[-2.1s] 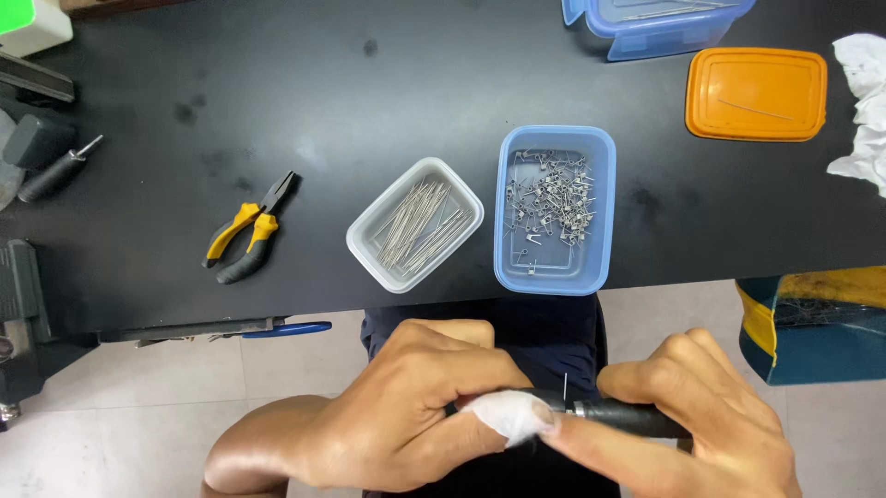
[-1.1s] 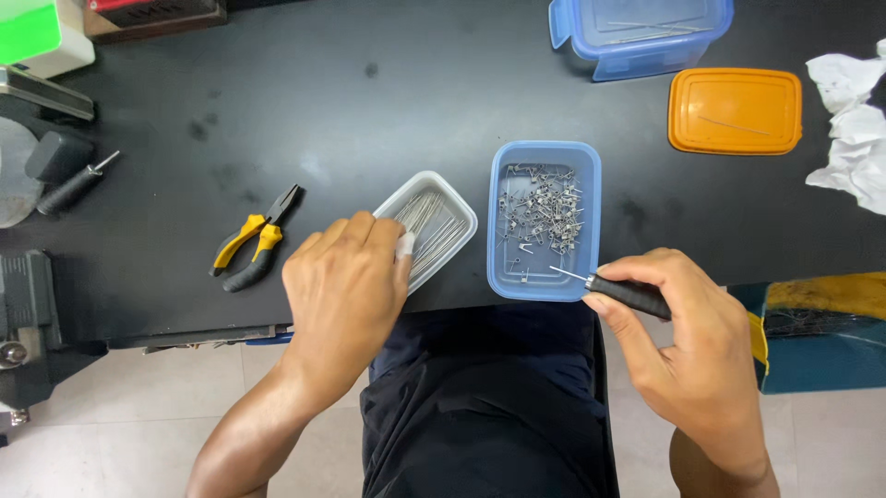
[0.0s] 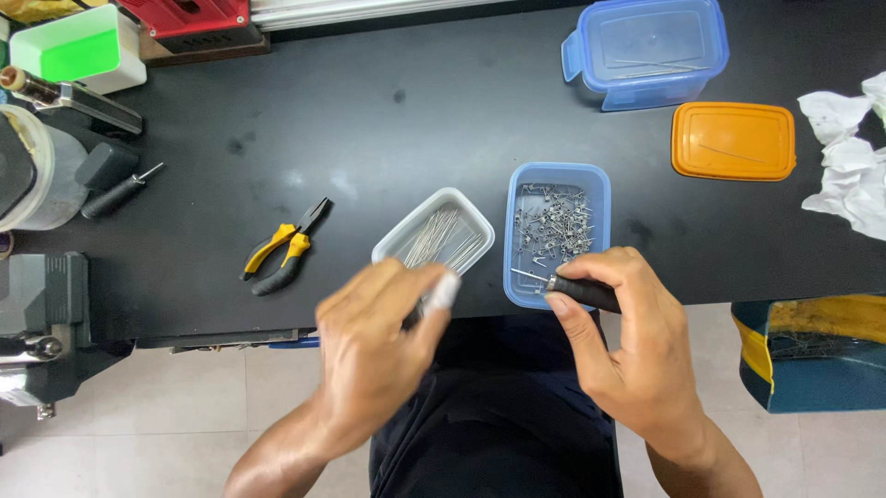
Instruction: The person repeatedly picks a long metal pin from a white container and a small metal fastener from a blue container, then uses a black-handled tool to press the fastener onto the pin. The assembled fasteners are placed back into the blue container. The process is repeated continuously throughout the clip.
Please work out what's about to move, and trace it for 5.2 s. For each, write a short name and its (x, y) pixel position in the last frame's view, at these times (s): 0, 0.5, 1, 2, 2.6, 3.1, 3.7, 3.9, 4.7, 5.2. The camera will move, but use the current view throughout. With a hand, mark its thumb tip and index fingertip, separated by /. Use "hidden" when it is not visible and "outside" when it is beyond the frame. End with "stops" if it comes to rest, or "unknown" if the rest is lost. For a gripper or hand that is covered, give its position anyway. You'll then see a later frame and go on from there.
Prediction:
black-handled tool with thin metal shaft: (579, 290) (572, 342) (568, 378) (614, 397) (612, 408) (611, 418) (618, 422) (615, 413) (612, 300) (591, 294)
thick black cylindrical winding tool: (413, 315) (449, 392) (481, 376) (523, 398) (530, 406) (538, 401) (536, 414) (532, 412) (454, 331) (419, 295)
thin metal pin: hidden (525, 354) (535, 352) (558, 348) (574, 378) hidden hidden hidden hidden hidden
left hand: (448, 277)/(445, 279) (504, 374)/(503, 368) (505, 401)/(520, 337) (517, 418)/(541, 375) (540, 434)/(531, 395) (539, 427)/(543, 389) (548, 425)/(566, 388) (537, 413)/(561, 384) (433, 244)/(418, 260) (455, 257)/(448, 258)
right hand: (554, 301)/(566, 274) (553, 354)/(562, 322) (523, 381)/(557, 355) (588, 444)/(544, 379) (579, 441)/(567, 398) (589, 434)/(578, 385) (591, 429)/(593, 387) (594, 421)/(582, 386) (584, 303)/(594, 282) (566, 299)/(577, 277)

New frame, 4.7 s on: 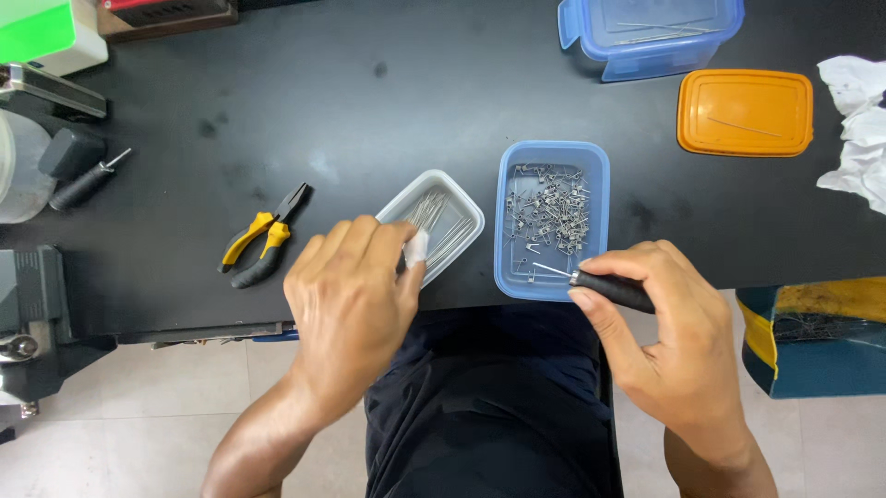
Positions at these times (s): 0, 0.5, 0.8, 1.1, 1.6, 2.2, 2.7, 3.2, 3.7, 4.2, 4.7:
black-handled tool with thin metal shaft: (609, 288) (586, 283) (559, 324) (569, 359) (588, 373) (599, 385) (610, 397) (607, 411) (613, 423) (613, 430) (655, 299)
thick black cylindrical winding tool: (437, 325) (402, 285) (445, 349) (458, 380) (516, 366) (517, 406) (509, 399) (522, 403) (518, 412) (525, 437) hidden
thin metal pin: hidden hidden (520, 328) (530, 360) (547, 336) (549, 343) (550, 350) (548, 374) (556, 393) hidden hidden
left hand: (418, 230)/(403, 246) (440, 244)/(433, 245) (503, 344)/(501, 339) (514, 377)/(510, 359) (505, 355)/(523, 321) (513, 437)/(535, 377) (514, 425)/(533, 381) (517, 430)/(527, 378) (536, 445)/(533, 406) (522, 434)/(554, 412) (422, 261)/(422, 224)
right hand: (579, 291)/(590, 268) (560, 287)/(571, 263) (538, 333)/(549, 301) (541, 371)/(548, 338) (543, 358)/(571, 347) (587, 421)/(530, 370) (580, 432)/(535, 380) (576, 468)/(525, 397) (551, 457)/(533, 417) (603, 437)/(579, 398) (624, 297)/(636, 279)

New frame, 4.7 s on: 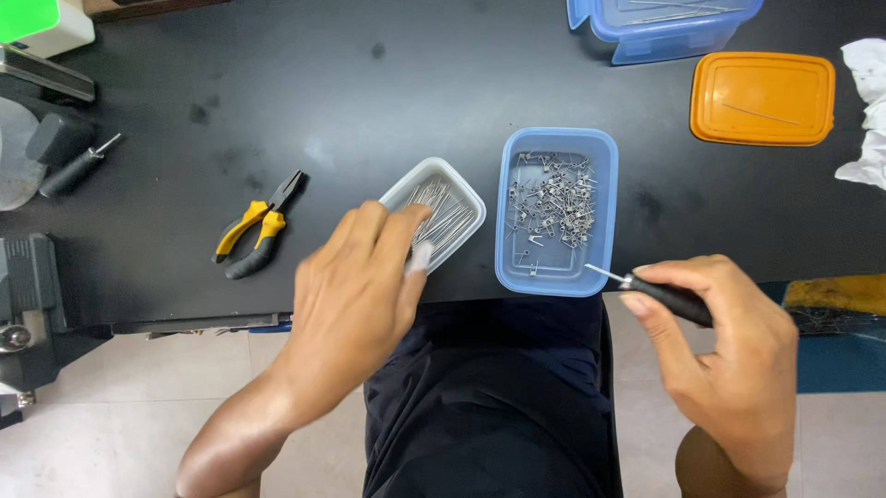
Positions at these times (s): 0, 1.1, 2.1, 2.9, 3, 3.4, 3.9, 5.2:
black-handled tool with thin metal shaft: (664, 296) (587, 344) (615, 394) (588, 414) (627, 410) (597, 428) (598, 416) (630, 291)
thick black cylindrical winding tool: hidden (456, 374) (545, 387) (508, 395) (521, 418) (522, 407) (518, 392) hidden
thin metal pin: hidden (539, 355) (588, 332) (564, 452) hidden hidden hidden hidden
left hand: (424, 256)/(424, 218) (519, 366)/(520, 362) (524, 387)/(531, 381) (508, 435)/(556, 394) (525, 455)/(555, 379) (509, 434)/(562, 409) (510, 432)/(569, 405) (426, 223)/(408, 220)
right hand: (632, 293)/(645, 275) (567, 350)/(574, 319) (566, 372)/(604, 361) (592, 419)/(550, 347) (582, 445)/(540, 390) (591, 437)/(552, 358) (600, 423)/(555, 358) (601, 294)/(610, 273)

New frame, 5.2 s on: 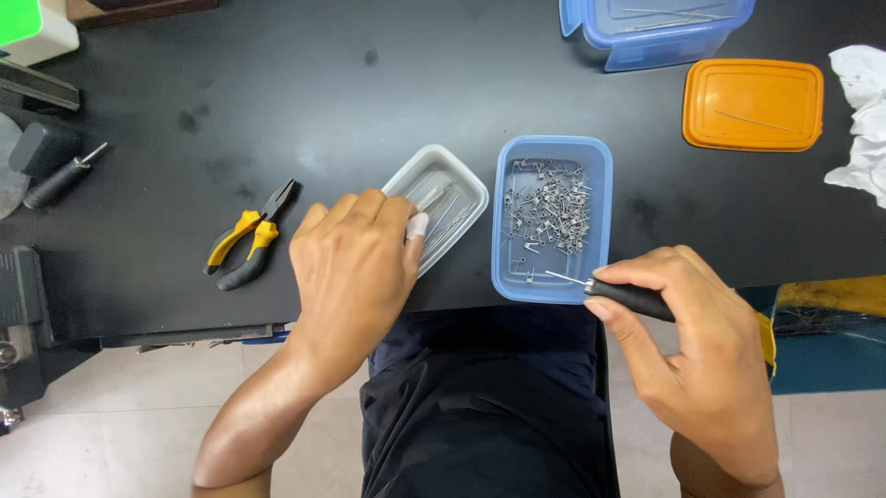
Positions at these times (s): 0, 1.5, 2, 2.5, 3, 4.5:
black-handled tool with thin metal shaft: (626, 296) (618, 389) (617, 392) (612, 405) (589, 416) (617, 409)
thick black cylindrical winding tool: hidden (537, 381) (529, 385) (542, 418) (521, 400) (545, 419)
thin metal pin: hidden (568, 349) (581, 455) (571, 462) (558, 443) hidden
left hand: (421, 227)/(403, 224) (515, 369)/(518, 356) (522, 418)/(539, 400) (523, 446)/(546, 388) (530, 459)/(553, 408) (528, 421)/(557, 388)
right hand: (597, 299)/(606, 278) (563, 369)/(598, 358) (590, 404)/(571, 302) (589, 422)/(568, 362) (590, 426)/(551, 351) (601, 420)/(584, 375)

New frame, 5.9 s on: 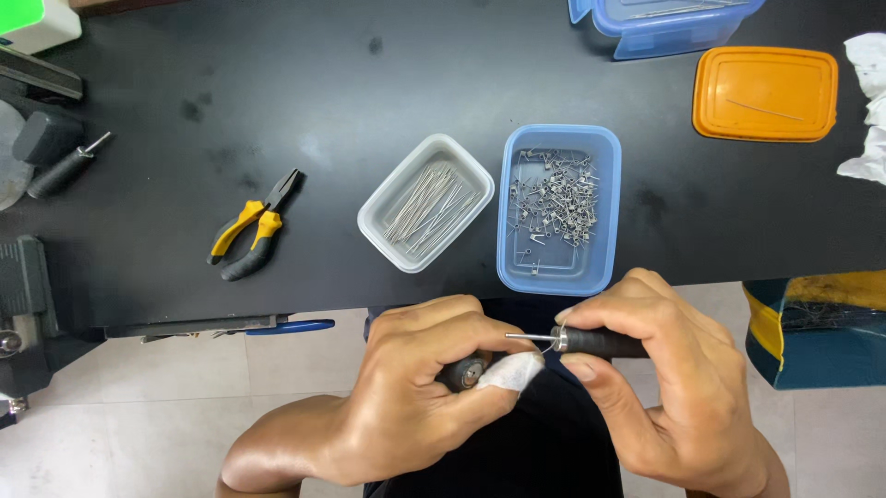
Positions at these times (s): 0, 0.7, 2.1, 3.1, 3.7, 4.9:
black-handled tool with thin metal shaft: (595, 342) (610, 377) (613, 411) (629, 414) (652, 292) (590, 306)
thick black cylindrical winding tool: (462, 372) (541, 367) (517, 402) (534, 420) hidden (433, 332)
thin metal pin: (545, 350) (571, 305) (557, 374) hidden hidden hidden
left hand: (527, 360)/(528, 351) (522, 366)/(512, 369) (517, 432)/(533, 386) (540, 419)/(570, 391) (423, 227)/(417, 193) (506, 319)/(502, 316)
right hand: (577, 356)/(577, 315) (568, 353)/(597, 347) (599, 462)/(531, 395) (608, 427)/(590, 384) (625, 292)/(637, 272) (561, 315)/(579, 276)

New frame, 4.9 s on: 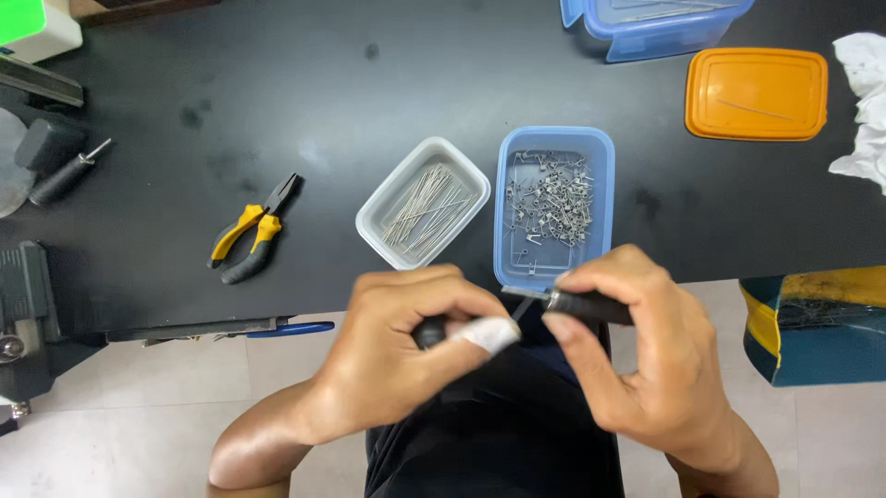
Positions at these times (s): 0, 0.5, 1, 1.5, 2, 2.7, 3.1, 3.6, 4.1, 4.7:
black-handled tool with thin metal shaft: (586, 306) (586, 359) (605, 354) (605, 369) (579, 379) (611, 389) (612, 407) (616, 403) (609, 373) (612, 283)
thick black cylindrical winding tool: (431, 333) (465, 367) (509, 354) (526, 363) (526, 374) (527, 390) (536, 396) (529, 392) (513, 368) hidden
thin metal pin: (522, 308) (542, 362) (562, 331) (564, 320) (548, 413) (541, 351) (553, 367) (558, 379) (551, 376) hidden
left hand: (502, 320)/(498, 317) (520, 385)/(523, 352) (512, 393)/(542, 307) (522, 348)/(521, 314) (524, 406)/(538, 365) (503, 411)/(524, 378) (512, 422)/(532, 368) (529, 419)/(538, 384) (518, 390)/(540, 341) (413, 211)/(405, 214)
right hand: (557, 315)/(574, 276) (545, 372)/(561, 334) (556, 346)/(589, 326) (561, 348)/(588, 339) (577, 384)/(533, 330) (584, 420)/(546, 370) (599, 453)/(539, 397) (585, 450)/(540, 396) (588, 378)/(583, 343) (582, 286)/(590, 262)

